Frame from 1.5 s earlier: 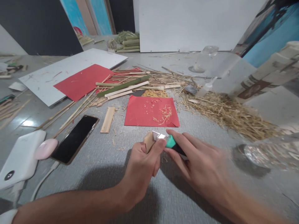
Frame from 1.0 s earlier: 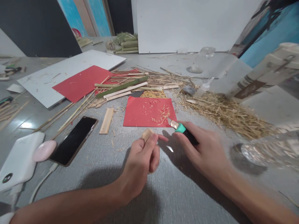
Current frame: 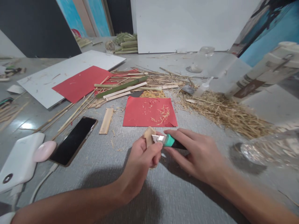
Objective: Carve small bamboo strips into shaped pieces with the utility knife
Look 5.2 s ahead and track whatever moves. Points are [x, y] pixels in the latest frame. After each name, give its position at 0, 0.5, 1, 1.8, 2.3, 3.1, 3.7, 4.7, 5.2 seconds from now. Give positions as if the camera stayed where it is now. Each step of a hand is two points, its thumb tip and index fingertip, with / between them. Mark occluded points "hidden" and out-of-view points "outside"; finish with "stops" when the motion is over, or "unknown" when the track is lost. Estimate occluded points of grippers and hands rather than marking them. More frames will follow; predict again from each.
green and black utility knife: [170, 141] [171, 143] [171, 141] [176, 141] [176, 143] [194, 123] [190, 126] [172, 143] [172, 143]
flat bamboo strip with shaped tip: [149, 139] [149, 141] [148, 140] [155, 143] [155, 143] [158, 146] [159, 142] [160, 138] [160, 137]
left hand: [162, 141]/[160, 148] [169, 143]/[168, 140] [167, 140]/[153, 162] [159, 135]/[160, 144] [160, 137]/[160, 146] [162, 141]/[163, 153] [168, 143]/[167, 149] [177, 147]/[164, 155] [176, 144]/[166, 154]
right hand: [168, 145]/[165, 135] [170, 146]/[166, 136] [169, 146]/[167, 133] [173, 144]/[169, 132] [173, 147]/[169, 133] [187, 126]/[184, 117] [182, 129]/[180, 121] [172, 147]/[165, 132] [171, 148]/[164, 133]

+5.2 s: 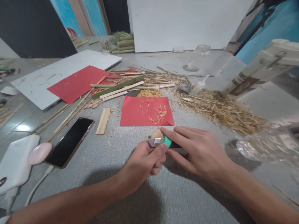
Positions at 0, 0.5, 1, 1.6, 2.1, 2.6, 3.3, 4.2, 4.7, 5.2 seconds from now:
flat bamboo strip with shaped tip: [156, 136] [156, 137] [156, 137] [156, 137] [156, 137] [154, 136] [155, 136] [150, 141] [153, 136] [150, 140]
left hand: [172, 142]/[162, 152] [173, 143]/[162, 153] [173, 144]/[162, 154] [173, 143]/[162, 153] [172, 144]/[162, 154] [167, 141]/[157, 164] [170, 142]/[160, 154] [166, 139]/[155, 161] [169, 143]/[157, 158] [164, 141]/[155, 161]

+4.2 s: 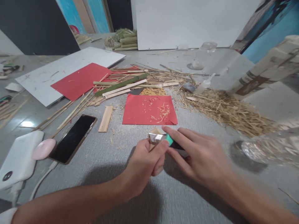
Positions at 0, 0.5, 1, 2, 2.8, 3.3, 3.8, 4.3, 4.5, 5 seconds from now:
green and black utility knife: [170, 141] [170, 142] [169, 142] [170, 143] [185, 126] [185, 126] [187, 127] [186, 134] [180, 130] [174, 139]
flat bamboo strip with shaped tip: [154, 140] [156, 135] [154, 138] [158, 136] [154, 146] [157, 145] [168, 149] [165, 146] [156, 140] [153, 145]
left hand: [170, 138]/[158, 160] [172, 143]/[160, 157] [168, 140]/[158, 160] [172, 142]/[160, 160] [154, 129]/[173, 143] [162, 135]/[172, 139] [178, 153]/[170, 150] [168, 145]/[168, 157] [170, 149]/[168, 147] [167, 146]/[155, 154]
right hand: [168, 145]/[164, 130] [170, 147]/[164, 132] [168, 146]/[164, 131] [171, 148]/[163, 132] [179, 129]/[174, 119] [180, 129]/[175, 119] [176, 130]/[177, 135] [171, 138]/[178, 145] [174, 136]/[177, 136] [175, 142]/[169, 132]

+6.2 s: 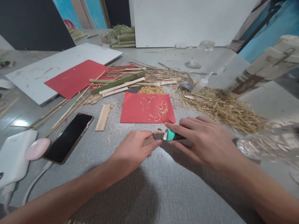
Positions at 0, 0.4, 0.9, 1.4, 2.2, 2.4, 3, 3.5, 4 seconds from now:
green and black utility knife: [171, 135] [170, 134] [169, 133] [169, 134] [177, 136] [183, 134] [177, 133] [169, 140] [170, 139]
flat bamboo strip with shaped tip: [150, 139] [150, 137] [151, 135] [150, 134] [159, 145] [154, 155] [146, 123] [153, 127] [155, 129]
left hand: [162, 140]/[152, 152] [160, 137]/[149, 151] [160, 134]/[151, 151] [160, 133]/[151, 151] [170, 149]/[166, 146] [172, 150]/[173, 146] [155, 122]/[152, 123] [156, 132]/[147, 137] [155, 133]/[147, 139]
right hand: [170, 139]/[167, 127] [169, 137]/[168, 127] [169, 137]/[169, 128] [168, 137]/[168, 127] [170, 138]/[176, 145] [171, 135]/[177, 143] [167, 139]/[170, 136] [160, 144]/[173, 142] [160, 144]/[174, 142]

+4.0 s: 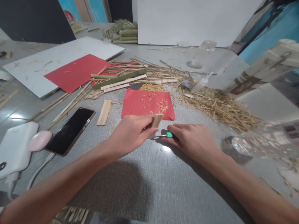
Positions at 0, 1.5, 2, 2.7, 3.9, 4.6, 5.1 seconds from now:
green and black utility knife: [170, 135] [168, 136] [168, 136] [178, 136] [180, 130] [188, 124] [185, 130]
flat bamboo strip with shaped tip: [156, 125] [162, 127] [159, 126] [148, 119] [148, 126] [147, 125] [150, 129]
left hand: [156, 129]/[148, 133] [160, 131]/[160, 133] [158, 131]/[153, 137] [154, 119]/[150, 123] [160, 124]/[151, 127] [156, 121]/[148, 125] [160, 125]/[151, 129]
right hand: [160, 139]/[173, 138] [160, 139]/[171, 138] [160, 140]/[173, 140] [167, 139]/[179, 139] [173, 135]/[180, 131] [182, 126]/[186, 125] [178, 135]/[183, 131]

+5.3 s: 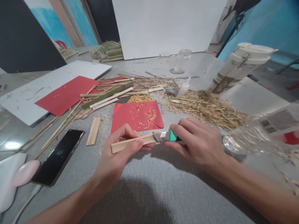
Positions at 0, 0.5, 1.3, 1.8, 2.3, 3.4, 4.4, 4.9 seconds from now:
green and black utility knife: [172, 136] [171, 134] [174, 138] [169, 145] [167, 142] [164, 144] [173, 133] [165, 147]
flat bamboo strip with shaped tip: [134, 143] [132, 143] [132, 142] [135, 143] [134, 140] [136, 133] [139, 134] [139, 131]
left hand: [144, 139]/[136, 143] [142, 136]/[134, 141] [140, 136]/[134, 140] [144, 135]/[139, 141] [149, 137]/[144, 142] [147, 139]/[147, 152] [155, 152]/[151, 156] [151, 151]/[149, 153]
right hand: [164, 143]/[172, 134] [163, 137]/[173, 133] [168, 144]/[172, 141] [164, 154]/[167, 144] [161, 150]/[166, 143] [158, 152]/[165, 142] [167, 135]/[173, 134] [160, 152]/[165, 145]

